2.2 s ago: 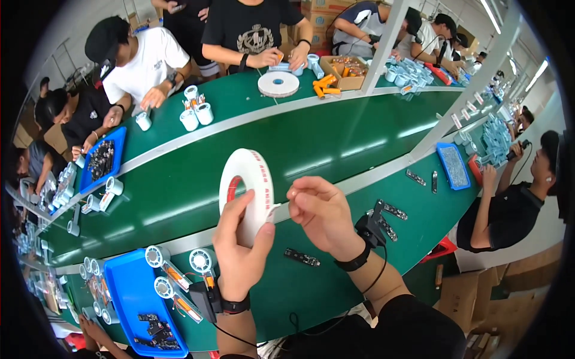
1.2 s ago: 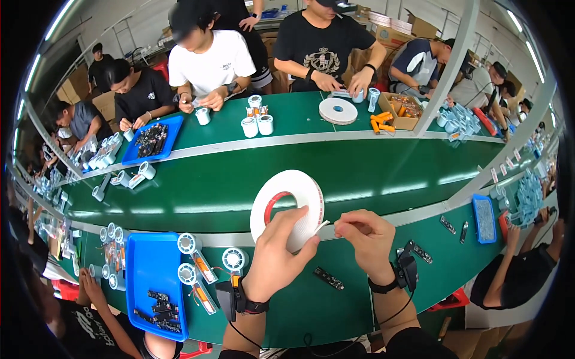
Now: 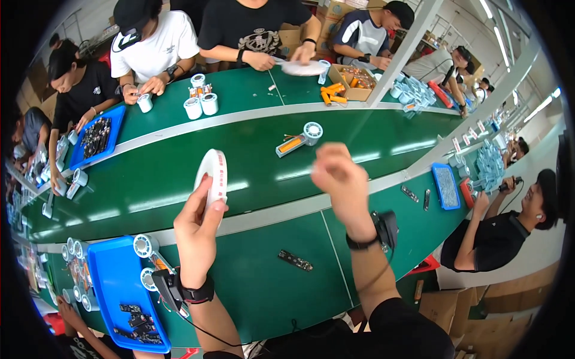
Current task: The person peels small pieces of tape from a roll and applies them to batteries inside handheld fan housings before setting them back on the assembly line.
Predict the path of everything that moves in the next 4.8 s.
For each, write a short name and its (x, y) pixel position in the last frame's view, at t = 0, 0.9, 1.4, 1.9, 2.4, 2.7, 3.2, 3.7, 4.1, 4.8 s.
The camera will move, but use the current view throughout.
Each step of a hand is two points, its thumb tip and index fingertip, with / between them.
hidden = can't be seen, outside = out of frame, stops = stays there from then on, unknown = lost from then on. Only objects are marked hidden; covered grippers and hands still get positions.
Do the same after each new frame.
white foam tape roll: (212, 184) (223, 185) (207, 184) (195, 184) (192, 187) (177, 195) (212, 199) (230, 192) (237, 196) (208, 180)
left hand: (231, 210)/(221, 184) (237, 210)/(227, 185) (213, 206)/(206, 180) (202, 207)/(193, 180) (209, 213)/(196, 187) (196, 209)/(184, 190) (245, 228)/(234, 190) (252, 216)/(245, 185) (244, 224)/(242, 196) (214, 200)/(207, 173)
right hand: (311, 173)/(313, 164) (261, 152)/(260, 151) (246, 150)/(249, 138) (233, 159)/(235, 149) (213, 165)/(217, 158) (198, 159)/(195, 145) (266, 220)/(244, 206) (272, 211)/(265, 199) (262, 216)/(255, 208) (306, 146)/(307, 140)

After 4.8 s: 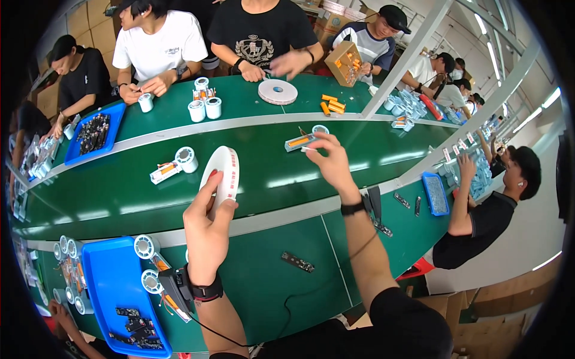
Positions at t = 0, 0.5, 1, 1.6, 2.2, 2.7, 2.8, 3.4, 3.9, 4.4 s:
white foam tape roll: (220, 181) (212, 184) (214, 184) (213, 182) (192, 181) (199, 180) (199, 182) (206, 182) (219, 186) (225, 191)
left hand: (226, 202)/(218, 174) (225, 201)/(217, 179) (229, 200)/(219, 177) (228, 200)/(219, 176) (204, 196)/(194, 174) (212, 195)/(202, 173) (212, 198)/(202, 176) (216, 196)/(206, 177) (245, 207)/(231, 177) (250, 212)/(233, 181)
right hand: (308, 154)/(309, 148) (279, 141)/(279, 140) (273, 142)/(273, 144) (253, 148)/(256, 140) (250, 142)/(245, 135) (230, 148)/(230, 144) (226, 147)/(226, 144) (223, 149)/(224, 132) (262, 209)/(256, 187) (259, 208)/(263, 199)

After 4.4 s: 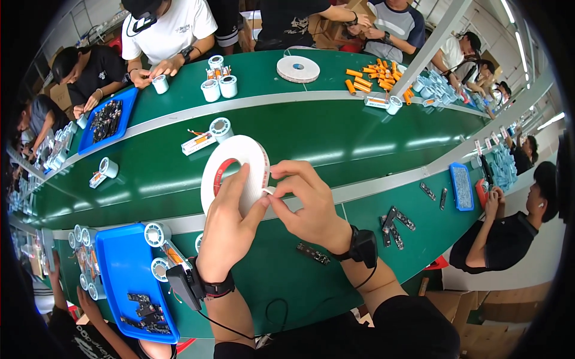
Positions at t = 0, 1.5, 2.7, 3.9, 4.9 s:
white foam tape roll: (235, 178) (238, 159) (225, 156) (249, 176) (249, 177)
left hand: (262, 201)/(245, 167) (244, 180)/(239, 152) (241, 176)/(232, 148) (259, 202)/(257, 173) (266, 195)/(265, 166)
right hand: (272, 196)/(276, 188) (346, 94)/(353, 89) (337, 104)/(350, 94) (272, 196)/(274, 181) (286, 191)/(281, 185)

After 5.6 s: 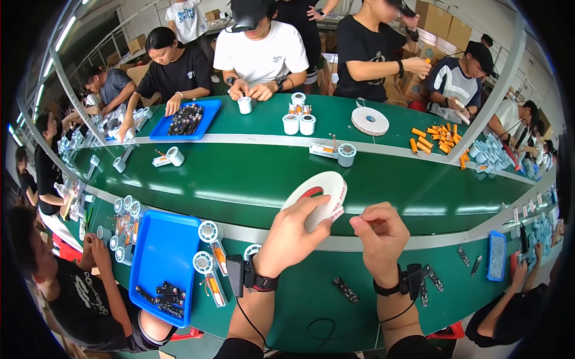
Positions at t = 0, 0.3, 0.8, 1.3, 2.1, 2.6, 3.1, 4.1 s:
white foam tape roll: (315, 201) (321, 212) (311, 214) (340, 215) (332, 196) (337, 196) (338, 201) (325, 194)
left hand: (325, 221)/(326, 194) (328, 233)/(332, 208) (334, 237)/(331, 212) (330, 235)/(338, 213) (347, 229)/(324, 179) (340, 221)/(322, 183) (331, 226)/(321, 188) (325, 220)/(313, 184)
right hand: (355, 223)/(366, 216) (344, 229)/(350, 224) (346, 234)/(346, 225) (347, 235)/(347, 232) (358, 225)/(369, 188) (351, 231)/(371, 190) (351, 229)/(360, 203) (350, 221)/(357, 201)

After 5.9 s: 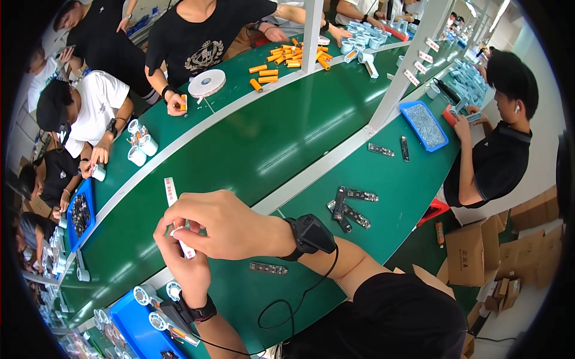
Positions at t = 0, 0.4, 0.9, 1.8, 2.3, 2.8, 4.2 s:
white foam tape roll: (178, 215) (188, 208) (211, 195) (226, 218) (228, 218) (220, 211) (213, 239)
light blue fan housing with orange battery: (369, 64) (369, 64) (369, 64) (350, 69) (346, 69) (268, 133) (232, 171)
left hand: (197, 237)/(169, 215) (207, 235)/(184, 213) (230, 235)/(218, 212) (257, 233)/(240, 209) (261, 233)/(244, 210) (250, 227)/(229, 207) (242, 254)/(223, 239)
right hand: (180, 235)/(174, 226) (180, 235)/(175, 225) (183, 236)/(174, 223) (347, 85)/(361, 72) (350, 82)/(366, 69) (277, 140)/(291, 116) (244, 192)/(228, 186)

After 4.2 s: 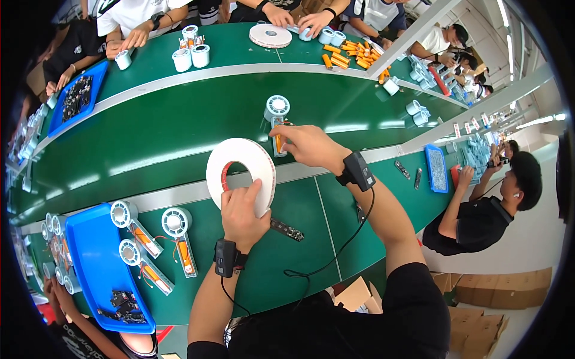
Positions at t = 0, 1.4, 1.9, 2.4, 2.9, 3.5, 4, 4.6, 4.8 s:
white foam tape roll: (241, 177) (231, 175) (243, 176) (229, 172) (214, 154) (222, 160) (225, 162) (186, 155) (201, 150)
light blue fan housing with orange battery: (278, 122) (198, 137) stops
left hand: (260, 205)/(259, 181) (257, 195)/(231, 160) (284, 201)/(259, 160) (255, 189)/(244, 156) (222, 171)/(212, 141) (248, 184)/(230, 142) (256, 186)/(237, 143) (223, 176)/(196, 135) (226, 175)/(201, 132)
right hand: (287, 146)/(275, 133) (271, 192)/(260, 186) (283, 202)/(279, 187) (264, 185)/(258, 180) (242, 88)/(243, 80) (221, 99)/(219, 79) (209, 101)/(209, 85) (190, 108)/(199, 93) (197, 100)/(207, 90)

